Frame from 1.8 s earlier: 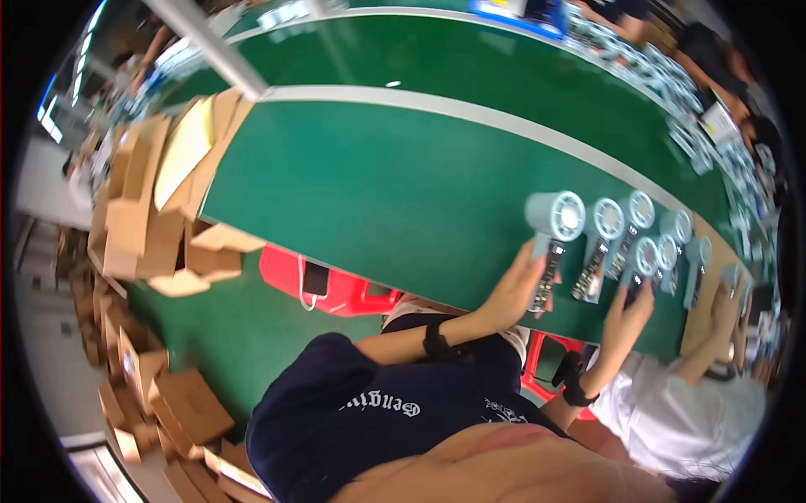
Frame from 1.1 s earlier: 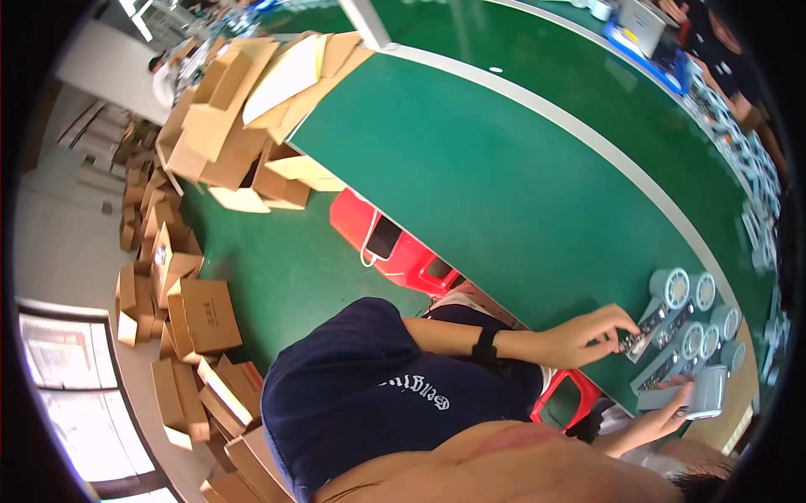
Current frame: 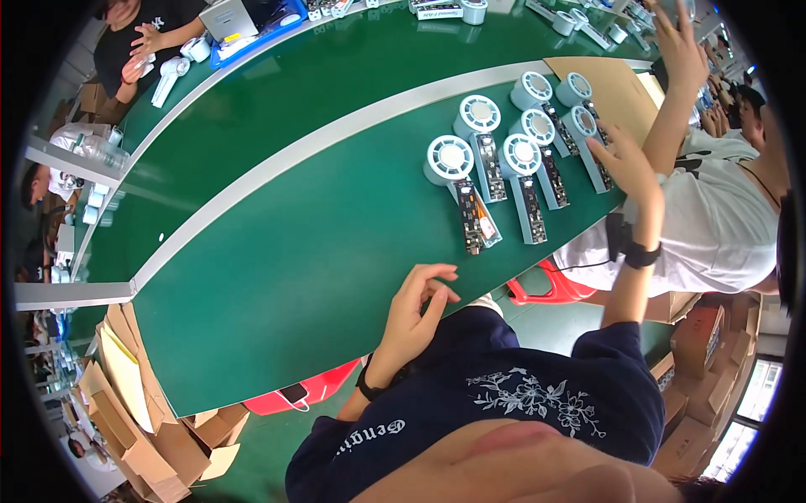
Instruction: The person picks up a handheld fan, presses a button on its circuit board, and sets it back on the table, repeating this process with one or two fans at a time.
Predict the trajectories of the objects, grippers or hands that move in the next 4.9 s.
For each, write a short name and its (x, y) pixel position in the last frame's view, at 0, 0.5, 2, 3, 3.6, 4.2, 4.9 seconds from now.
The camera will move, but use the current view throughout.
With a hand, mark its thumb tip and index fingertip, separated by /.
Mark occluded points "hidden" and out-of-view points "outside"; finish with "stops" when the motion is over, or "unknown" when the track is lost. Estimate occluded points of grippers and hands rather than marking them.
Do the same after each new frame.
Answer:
light blue handheld fan: hidden hidden (335, 181) (323, 192) (317, 262) (336, 272) (345, 265)
light blue handheld fan: hidden hidden (549, 1) (545, 31) (437, 153) (401, 290) (395, 258)
left hand: (441, 289)/(448, 269) (384, 304)/(397, 291) (352, 202)/(360, 200) (329, 201)/(349, 195) (324, 281)/(341, 248) (348, 292)/(351, 258) (359, 284)/(357, 253)
right hand: (592, 134)/(596, 118) (580, 11)/(571, 9) (402, 55)/(391, 44) (537, 38)/(547, 42) (473, 126)/(451, 167) (421, 272)/(398, 257) (418, 267)/(395, 248)

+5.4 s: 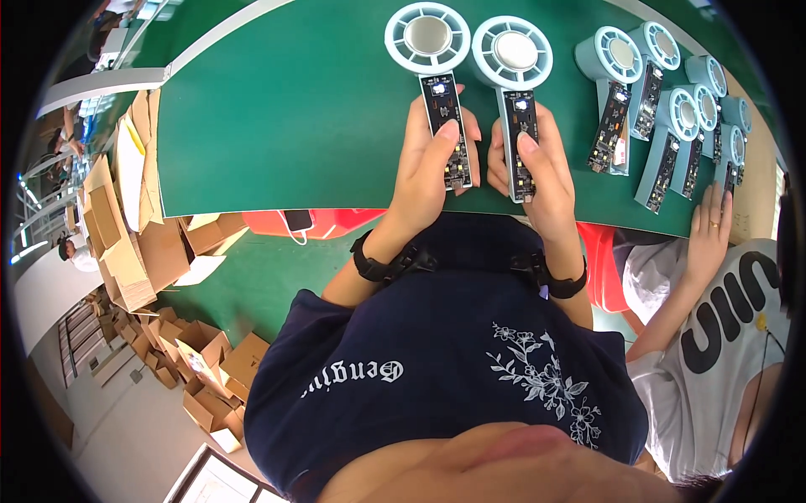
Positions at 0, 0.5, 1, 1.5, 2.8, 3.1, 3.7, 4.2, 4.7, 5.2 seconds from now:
light blue handheld fan: (438, 91) (419, 91) (427, 93) (422, 94) (429, 105) (443, 106) (745, 105) (765, 177) (764, 177) (758, 171)
light blue handheld fan: (518, 102) (491, 116) (512, 116) (514, 113) (519, 124) stops
light blue handheld fan: hidden (494, 7) (494, 7) (494, 7) (494, 7) (494, 7) (494, 7) outside (433, 11) (448, 8)
left hand: (448, 120)/(458, 90) (431, 117)/(445, 94) (435, 122)/(447, 90) (437, 120)/(447, 89) (448, 133)/(460, 88) (464, 142)/(470, 89) (556, 54)/(561, 15) (507, 20)/outside (435, 31)/outside (445, 19)/outside
right hand: (528, 134)/(507, 104) (502, 154)/(496, 107) (517, 153)/(500, 108) (525, 154)/(506, 110) (538, 147)/(559, 120) (497, 160)/(499, 119) (724, 121)/(714, 98) (760, 212)/(738, 152) (762, 219)/(741, 136) (764, 212)/(740, 135)

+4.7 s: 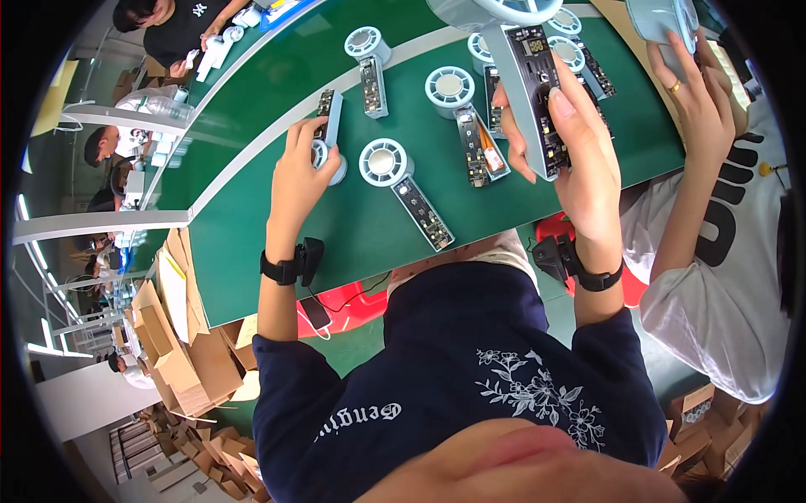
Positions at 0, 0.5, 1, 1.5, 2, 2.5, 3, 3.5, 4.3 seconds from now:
light blue handheld fan: (523, 60) (520, 63) (565, 66) (584, 134) outside hidden hidden hidden hidden
light blue handheld fan: (403, 189) (403, 189) (403, 189) (403, 189) (403, 189) (396, 169) (404, 156) (403, 168) (492, 116)
light blue handheld fan: (370, 68) (370, 68) (370, 68) (371, 61) (328, 105) (307, 205) (325, 202) stops
left hand: (336, 150)/(327, 123) (338, 138)/(331, 110) (378, 101)/(376, 74) (367, 93)/(351, 73) (323, 88)/(338, 92) (319, 223)/(334, 202) (343, 224)/(343, 198) (343, 224)/(341, 199) (333, 227)/(338, 202)
right hand: (563, 89)/(506, 57) (568, 81)/(509, 56) (597, 70)/(550, 80) (639, 62)/(573, 36) (416, 228)/(426, 199) (430, 199)/(436, 178) (423, 179)/(423, 172) (435, 171)/(423, 174) (517, 134)/(505, 129)

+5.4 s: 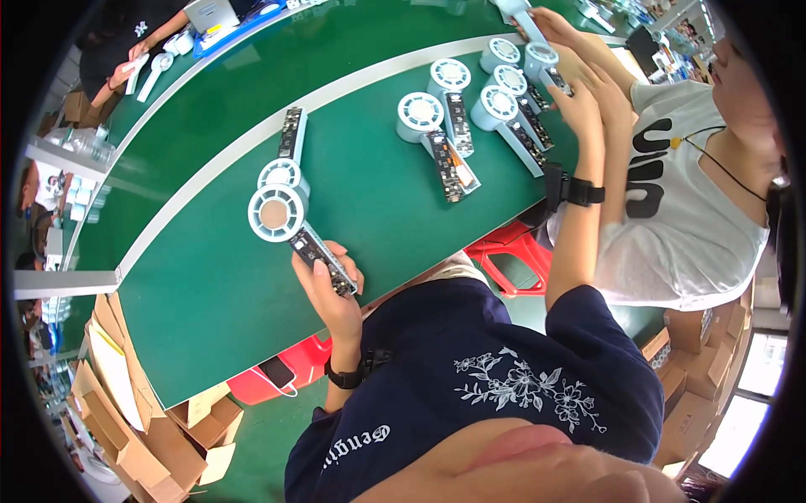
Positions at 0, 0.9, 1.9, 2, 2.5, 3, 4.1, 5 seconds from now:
light blue handheld fan: (548, 69) (487, 67) (487, 67) (487, 67) hidden hidden hidden hidden
light blue handheld fan: (287, 157) (313, 150) (343, 210) (343, 208) (347, 205) stops
light blue handheld fan: (300, 235) (288, 247) (294, 243) (290, 244) (294, 241) (297, 239) (303, 233) (305, 230)
right hand: (550, 85)/(563, 86) (357, 129)/(328, 124) (373, 215)/(350, 222) (374, 216)/(350, 217) stops

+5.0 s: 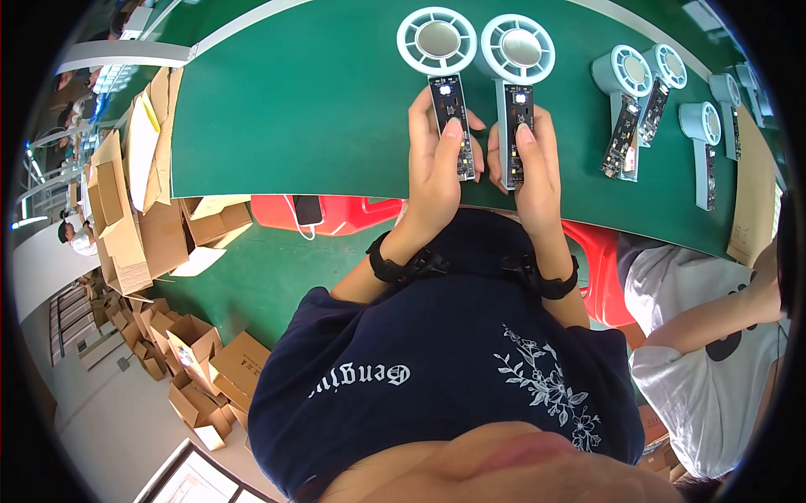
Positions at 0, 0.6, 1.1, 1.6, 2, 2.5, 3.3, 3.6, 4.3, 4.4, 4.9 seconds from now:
light blue handheld fan: (518, 92) (521, 98) (539, 106) (571, 162) (647, 185) (726, 231) (724, 160) stops
light blue handheld fan: (445, 86) (444, 94) (457, 93) (494, 105) (577, 129) (685, 175) (682, 160) stops
light blue handheld fan: hidden hidden (531, 10) (531, 10) (531, 10) (531, 10) (531, 10) (531, 10) (518, 14) (496, 29) (447, 67)
light blue handheld fan: hidden hidden hidden hidden hidden hidden hidden (710, 35) hidden hidden (582, 60)
left hand: (454, 120)/(445, 87) (451, 119)/(453, 94) (461, 117)/(459, 91) (493, 129)/(494, 104) (575, 154)/(573, 134) (682, 184)/(673, 187) (655, 199)/(672, 151) (526, 30)/(505, 4) (512, 30)/(508, 45) (492, 39)/(499, 55) (441, 91)/(457, 92)
right hand: (526, 126)/(506, 110) (530, 122)/(507, 114) (541, 131)/(528, 121) (572, 175)/(564, 162) (638, 197)/(622, 185) (716, 232)/(699, 226) (746, 112)/(742, 116) (714, 46)/(722, 53) (681, 7)/(685, 13) unknown

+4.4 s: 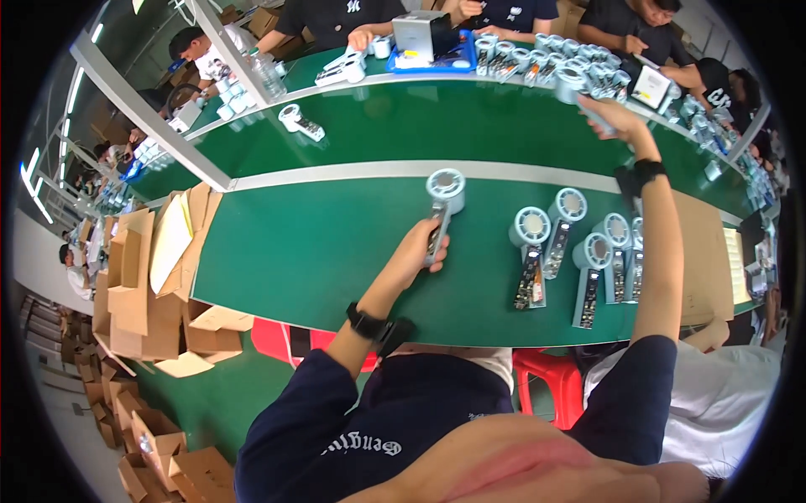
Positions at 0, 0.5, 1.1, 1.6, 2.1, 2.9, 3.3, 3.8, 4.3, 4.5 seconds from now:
light blue handheld fan: (441, 214) (406, 246) (401, 249) (414, 248) (417, 248) (420, 248) (425, 250) (427, 252) (415, 254) (415, 260)
light blue handheld fan: (581, 97) (459, 239) (459, 251) (446, 250) (447, 252) (444, 252) (447, 253) (450, 255) (445, 260) (445, 264)
left hand: (439, 221)/(445, 232) (403, 262)/(415, 262) (401, 270)/(415, 264) (414, 273)/(422, 258) unknown
right hand: (584, 110)/(588, 120) (492, 251)/(461, 255) (481, 269)/(464, 280) (468, 274)/(458, 267) (467, 275)/(457, 266) (471, 273)/(459, 269) (475, 272)/(463, 266) (475, 275)/(463, 271) (469, 276)/(460, 270) (468, 276)/(460, 271)

